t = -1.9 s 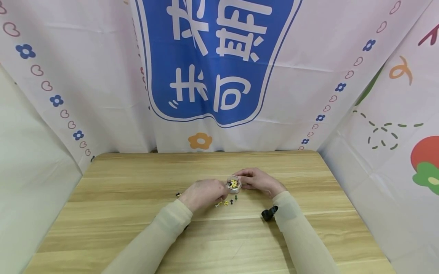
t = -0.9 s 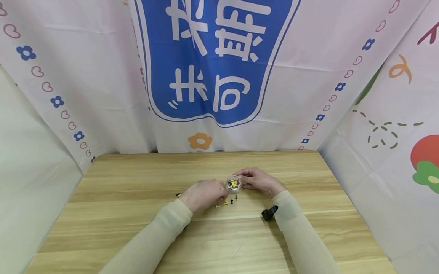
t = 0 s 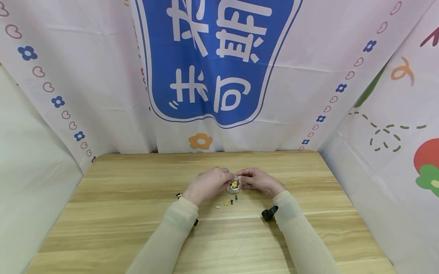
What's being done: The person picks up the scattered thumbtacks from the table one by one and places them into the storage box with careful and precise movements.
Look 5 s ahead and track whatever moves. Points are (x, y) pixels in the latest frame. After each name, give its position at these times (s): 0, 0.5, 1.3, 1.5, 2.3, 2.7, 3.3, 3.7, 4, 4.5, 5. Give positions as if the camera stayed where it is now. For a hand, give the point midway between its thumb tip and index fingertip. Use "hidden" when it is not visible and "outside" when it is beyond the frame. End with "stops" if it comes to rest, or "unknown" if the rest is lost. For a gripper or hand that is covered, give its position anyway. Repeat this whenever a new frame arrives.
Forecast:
white thumbtack: (217, 207) (217, 207) (217, 207) (217, 207) (220, 203) (222, 202) (223, 191) hidden hidden hidden hidden
left hand: (226, 184) (230, 185) (222, 196) (221, 198) (213, 208) (216, 203) (218, 191) (223, 184) (225, 181) (227, 182) (224, 194)

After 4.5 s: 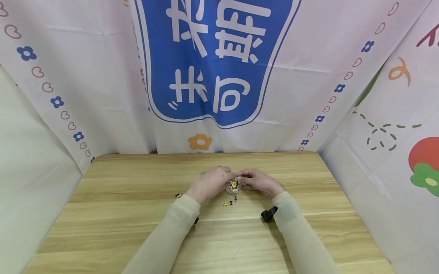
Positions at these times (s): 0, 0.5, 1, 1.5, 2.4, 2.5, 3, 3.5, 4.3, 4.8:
yellow thumbtack: (226, 202) (226, 202) (226, 202) (226, 203) hidden hidden hidden (228, 182) hidden hidden
left hand: (227, 182) (224, 194) (220, 200) (219, 202) (220, 187) (221, 185) (224, 180) (221, 184) (221, 202) (220, 205)

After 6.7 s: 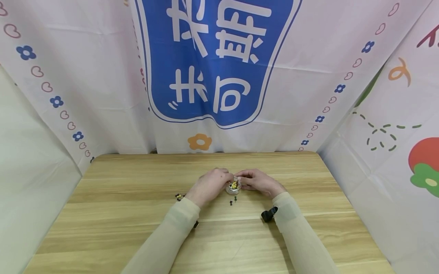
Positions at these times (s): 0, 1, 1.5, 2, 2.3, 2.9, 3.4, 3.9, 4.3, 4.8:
left hand: (226, 183) (224, 198) (222, 204) (223, 205) (224, 199) (222, 188) (226, 187) (228, 187) (229, 195) (225, 202)

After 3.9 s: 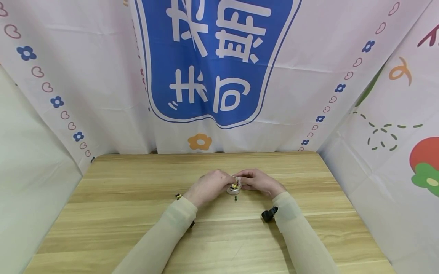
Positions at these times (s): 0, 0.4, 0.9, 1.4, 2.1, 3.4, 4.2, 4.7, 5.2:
left hand: (228, 187) (229, 195) (226, 202) (223, 202) (222, 204) (226, 179) (214, 179) (204, 184) (198, 196)

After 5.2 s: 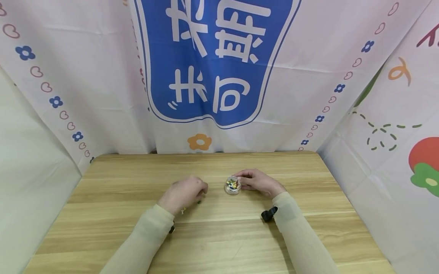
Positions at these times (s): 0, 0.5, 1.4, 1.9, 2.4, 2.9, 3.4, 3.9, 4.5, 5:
left hand: (197, 196) (194, 203) (205, 191) (216, 187) (226, 183) (229, 181) (221, 180) (206, 177) (195, 188) (190, 193)

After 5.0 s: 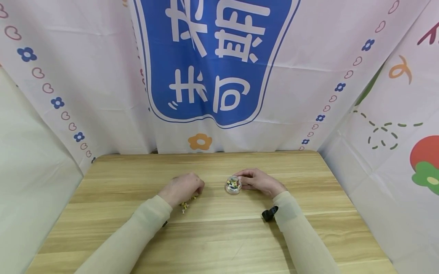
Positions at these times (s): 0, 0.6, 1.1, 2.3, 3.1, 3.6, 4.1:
left hand: (191, 193) (195, 191) (207, 188) (228, 179) (210, 181) (199, 190) (189, 197)

